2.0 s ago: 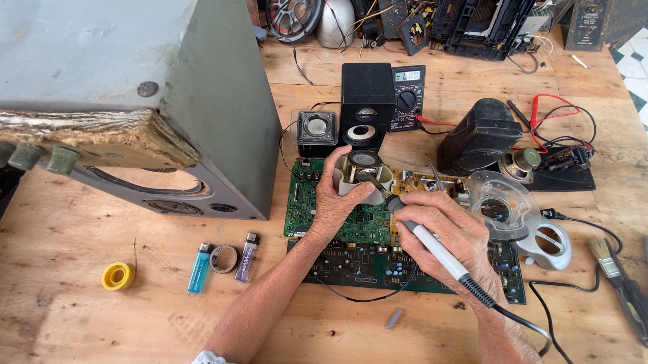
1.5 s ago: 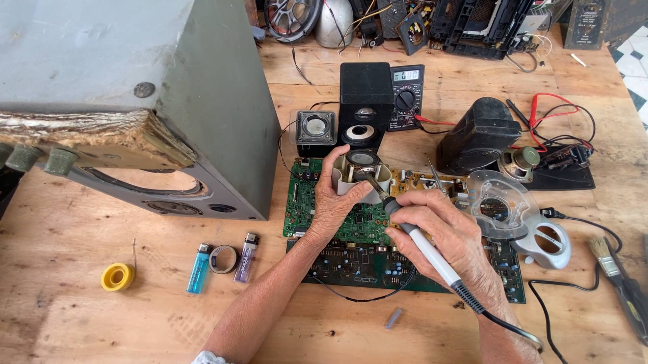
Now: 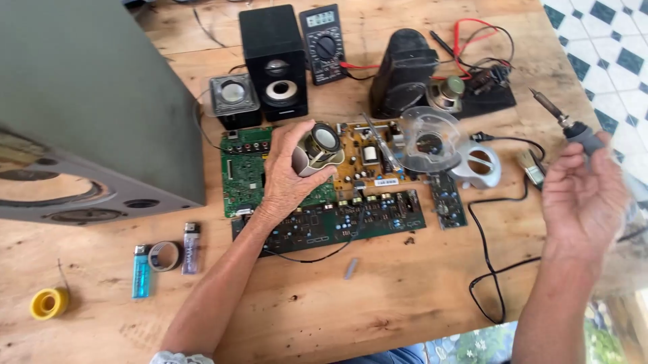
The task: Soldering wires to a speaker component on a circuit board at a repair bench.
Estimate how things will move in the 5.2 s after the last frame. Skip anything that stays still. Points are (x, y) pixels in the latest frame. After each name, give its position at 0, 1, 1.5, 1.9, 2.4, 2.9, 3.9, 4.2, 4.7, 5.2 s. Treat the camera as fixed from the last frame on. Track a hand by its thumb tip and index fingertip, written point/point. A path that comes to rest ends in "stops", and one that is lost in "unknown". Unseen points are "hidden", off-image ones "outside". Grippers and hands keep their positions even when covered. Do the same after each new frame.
gray and white soldering iron: (592, 145) (534, 169) (536, 171) (536, 170) (531, 171) (532, 173) (484, 171) (397, 177) (407, 178) (374, 191)
small speaker in beige plastic housing: (319, 150) (305, 142) (302, 144) (304, 145) (303, 143) stops
left hand: (333, 169)/(312, 124) (319, 159)/(292, 118) (317, 162)/(288, 121) (317, 162)/(288, 121) (316, 161)/(287, 121) (318, 159)/(288, 119) (315, 157)/(284, 119) stops
right hand: (595, 150)/(601, 135) (539, 182)/(523, 173) (575, 178)/(533, 169) (572, 176)/(544, 171) (566, 177)/(537, 169) (544, 171)/(534, 166) (469, 161)/(465, 146) (374, 175)/(374, 163) (390, 174)/(385, 166) (358, 190)/(358, 177)

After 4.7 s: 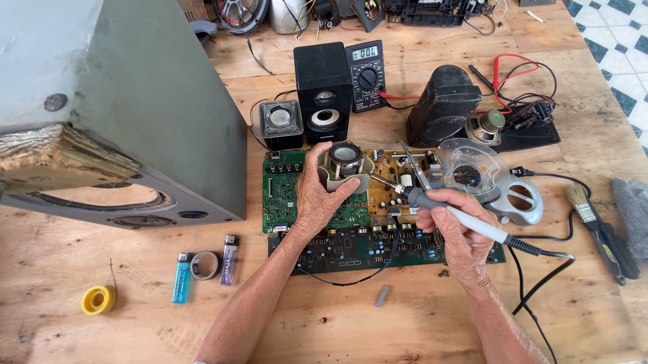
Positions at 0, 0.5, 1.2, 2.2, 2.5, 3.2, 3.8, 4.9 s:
gray and white soldering iron: (451, 212) (418, 223) (413, 231) (412, 228) (421, 219) (418, 220) (437, 219) (432, 217)
right hand: (434, 207)/(429, 198) (402, 220)/(403, 207) (400, 225)/(396, 215) (398, 223)/(395, 213) (411, 211)/(405, 206) (407, 213)/(406, 205) (432, 209)/(424, 203) (427, 207)/(420, 204)

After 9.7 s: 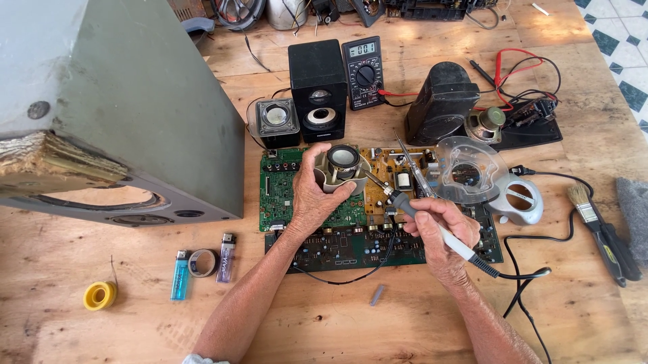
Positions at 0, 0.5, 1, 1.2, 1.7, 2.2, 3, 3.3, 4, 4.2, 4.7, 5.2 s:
left hand: (353, 185)/(328, 145) (353, 185)/(329, 146) (353, 185)/(328, 145) (354, 185)/(329, 145) (353, 186)/(329, 146) (353, 185)/(330, 145) (354, 185)/(328, 145) (354, 185)/(328, 144) (353, 186)/(328, 144) (353, 187)/(328, 144) (352, 190)/(327, 142) (341, 192)/(323, 143)

